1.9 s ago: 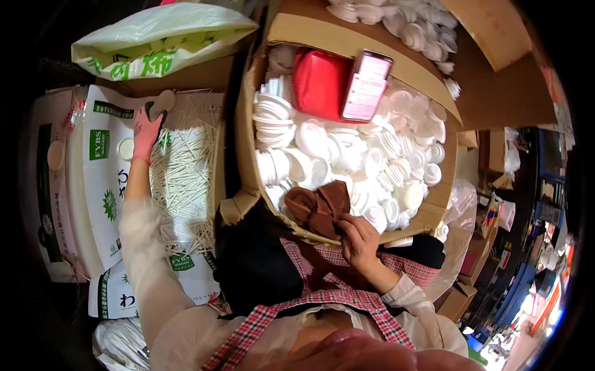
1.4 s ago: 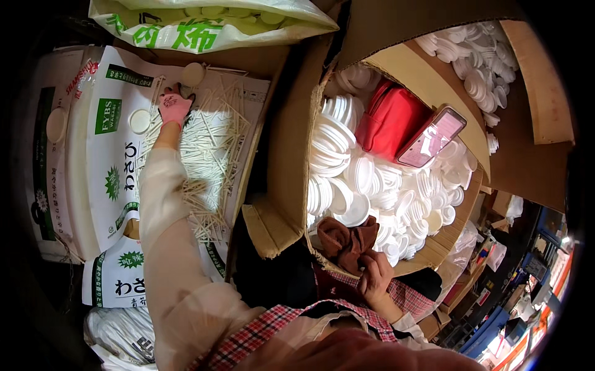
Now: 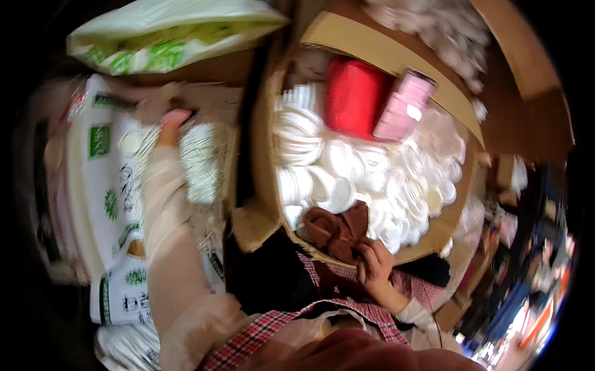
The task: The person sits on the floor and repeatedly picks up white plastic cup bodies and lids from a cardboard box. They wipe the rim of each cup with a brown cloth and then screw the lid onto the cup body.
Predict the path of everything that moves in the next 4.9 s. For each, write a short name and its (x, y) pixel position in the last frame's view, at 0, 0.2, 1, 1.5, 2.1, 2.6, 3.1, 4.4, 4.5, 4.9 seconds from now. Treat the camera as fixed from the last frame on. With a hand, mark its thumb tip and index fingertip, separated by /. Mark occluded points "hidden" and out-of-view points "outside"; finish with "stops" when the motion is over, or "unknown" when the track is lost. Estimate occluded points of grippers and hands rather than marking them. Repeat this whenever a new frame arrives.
cream plastic lid: (171, 92) (171, 92) (171, 92) (171, 92) (171, 92) (171, 92) (171, 92) (171, 92) (173, 91) (182, 88)
cream plastic lid: (130, 143) (130, 143) (130, 143) (130, 143) (130, 143) (130, 143) (130, 143) (168, 110) hidden hidden
left hand: (198, 108)/(185, 97) (203, 101)/(191, 95) (345, 309)/(371, 288) (349, 256)/(362, 254) (355, 267)/(366, 264) (355, 267)/(367, 264) (360, 287)/(379, 272) (170, 122)/(163, 113) (194, 113)/(189, 104) (191, 100)/(177, 88)
right hand: (359, 260)/(358, 248) (357, 268)/(359, 254) (333, 253)/(332, 247) (301, 266)/(301, 258) (310, 237)/(309, 221) (307, 243)/(305, 226) (364, 311)/(370, 288) (340, 270)/(351, 248) (340, 273)/(351, 250) (329, 267)/(339, 246)

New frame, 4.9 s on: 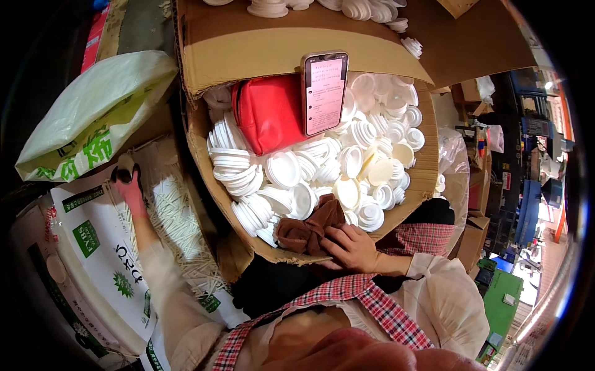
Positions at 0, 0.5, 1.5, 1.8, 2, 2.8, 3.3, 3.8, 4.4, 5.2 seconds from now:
brown cloth: (309, 227) (309, 227) (309, 227) (313, 231) (309, 227) (409, 175) (406, 202) (396, 199) (427, 176) (394, 183)
cream plastic lid: (57, 269) (57, 269) (60, 275) (120, 242) (306, 237) hidden hidden hidden hidden hidden
left hand: (138, 170)/(122, 166) (123, 184)/(125, 174) (63, 258)/(49, 262) (121, 254)/(91, 227) (298, 238)/(285, 189) (386, 162)/(385, 142) (389, 172)/(394, 175) (389, 168)/(380, 141) (321, 166)/(308, 149) (327, 197)/(336, 174)
right hand: (324, 259)/(323, 238) (325, 257)/(323, 238) (332, 254)/(323, 236) (331, 246)/(325, 226) (320, 239)/(308, 226) (402, 181)/(410, 156) (402, 203)/(410, 199) (392, 191)/(388, 179) (447, 154)/(429, 141) (405, 167)/(399, 151)

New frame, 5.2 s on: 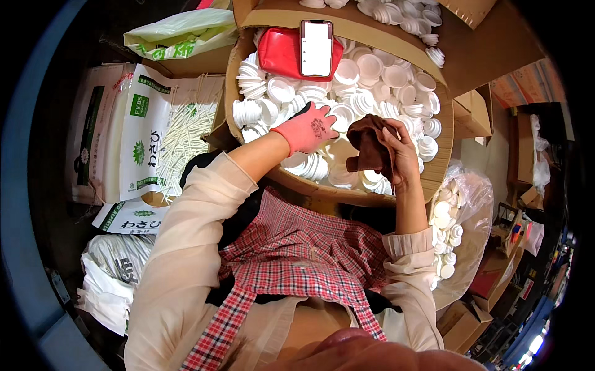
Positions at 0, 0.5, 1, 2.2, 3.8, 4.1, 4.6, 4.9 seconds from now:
brown cloth: (373, 146) (354, 140) (366, 172) (379, 147) (368, 149) (350, 145) (379, 144) (412, 154)
cream plastic lid: (340, 119) (357, 108) hidden hidden hidden hidden hidden hidden
cream plastic lid: hidden hidden hidden hidden (345, 140) (345, 117) (348, 129) hidden
left hand: (315, 145)/(331, 132) (360, 111)/(367, 104) (381, 114)/(382, 102) (380, 113)/(387, 130) (341, 135)/(336, 125) (350, 131)/(356, 110) (352, 127)/(355, 99) (336, 111)/(333, 95)
right hand: (385, 130)/(386, 119) (347, 159)/(345, 144) (372, 160)/(371, 151) (393, 131)/(392, 120) (369, 152)/(370, 135) (349, 150)/(350, 137) (389, 134)/(390, 121) (420, 141)/(425, 131)

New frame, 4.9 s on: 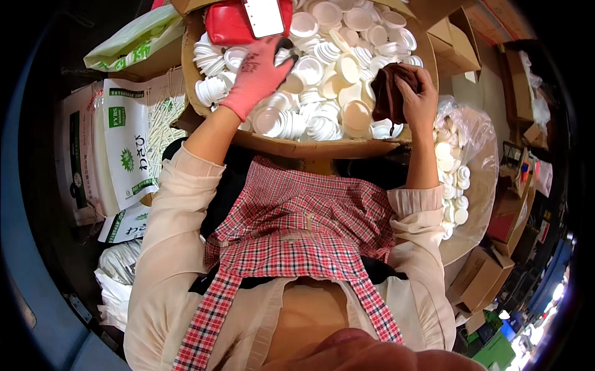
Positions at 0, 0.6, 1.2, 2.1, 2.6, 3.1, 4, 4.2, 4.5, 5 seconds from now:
brown cloth: (393, 93) (398, 97) (313, 98) (333, 77) (410, 101) (380, 112) (320, 89) (329, 88) (382, 108) (368, 106)
cream plastic lid: (357, 115) (356, 122) (307, 51) (290, 66) (281, 73) (275, 92) hidden hidden hidden hidden
cream plastic lid: hidden hidden hidden hidden hidden hidden (309, 75) (314, 86) (299, 75) hidden
left hand: (296, 64)/(291, 49) (351, 120)/(352, 103) (305, 49)/(316, 43) (330, 66)/(334, 60) (283, 69)/(288, 57) (280, 73)/(279, 60) (298, 57)/(323, 72) (311, 77)/(319, 68) (304, 67)/(300, 59) (325, 57)/(343, 61)
right hand: (398, 77)/(401, 66) (400, 85)/(402, 73) (325, 93)/(322, 75) (333, 82)/(336, 67) (416, 97)/(414, 83) (379, 111)/(378, 103) (332, 102)/(321, 85) (328, 93)/(328, 74) (385, 98)/(389, 92) (377, 104)/(372, 90)

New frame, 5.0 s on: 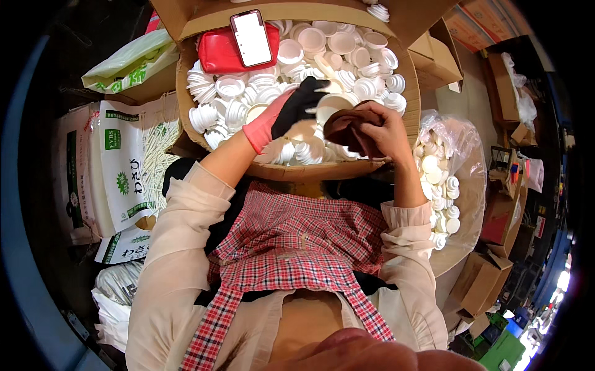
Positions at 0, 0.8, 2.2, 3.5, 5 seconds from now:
brown cloth: (353, 129) (317, 115) (359, 106) stops
cream plastic lid: (333, 109) hidden (277, 101) (296, 109) (285, 95)
white ribbed plastic cup body: hidden hidden hidden (400, 66) (344, 92)
left hand: (312, 84)/(329, 86) (323, 121)/(330, 100) (271, 106)/(269, 75) (274, 86)/(308, 88) (262, 78)/(297, 70)
right hand: (363, 126)/(358, 112) (323, 112)/(317, 94) (270, 77)/(274, 59) (378, 77)/(382, 74) (363, 95)/(351, 71)

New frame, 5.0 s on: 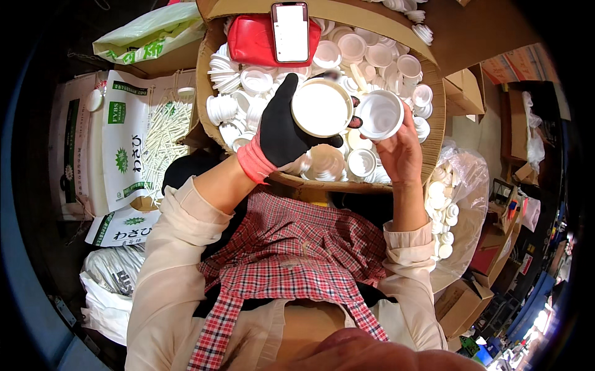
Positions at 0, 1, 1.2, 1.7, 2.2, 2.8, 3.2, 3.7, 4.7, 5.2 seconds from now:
cream plastic lid: (322, 108) (319, 107) (317, 105) (315, 104) (315, 101) (318, 98) (320, 100) (312, 96) (334, 119) (332, 117)
white ribbed plastic cup body: (379, 115) (383, 118) (378, 119) (373, 118) (385, 122) (374, 139) (378, 135) (352, 156) (345, 127) (346, 125)
left hand: (302, 84)/(339, 83) (323, 109)/(334, 87) (333, 123)/(329, 86) (336, 131)/(327, 88) (283, 72)/(332, 74) (295, 79)/(329, 75) (303, 82)/(333, 78) (315, 104)/(326, 82) (347, 140)/(353, 102) (346, 137)/(351, 102)
right hand: (400, 124)/(390, 93) (401, 127)/(394, 98) (397, 130)/(390, 98) (390, 136)/(388, 98) (407, 136)/(396, 98) (387, 160)/(380, 113) (403, 151)/(384, 102) (369, 179)/(358, 126) (345, 158)/(355, 123) (352, 152)/(360, 117)

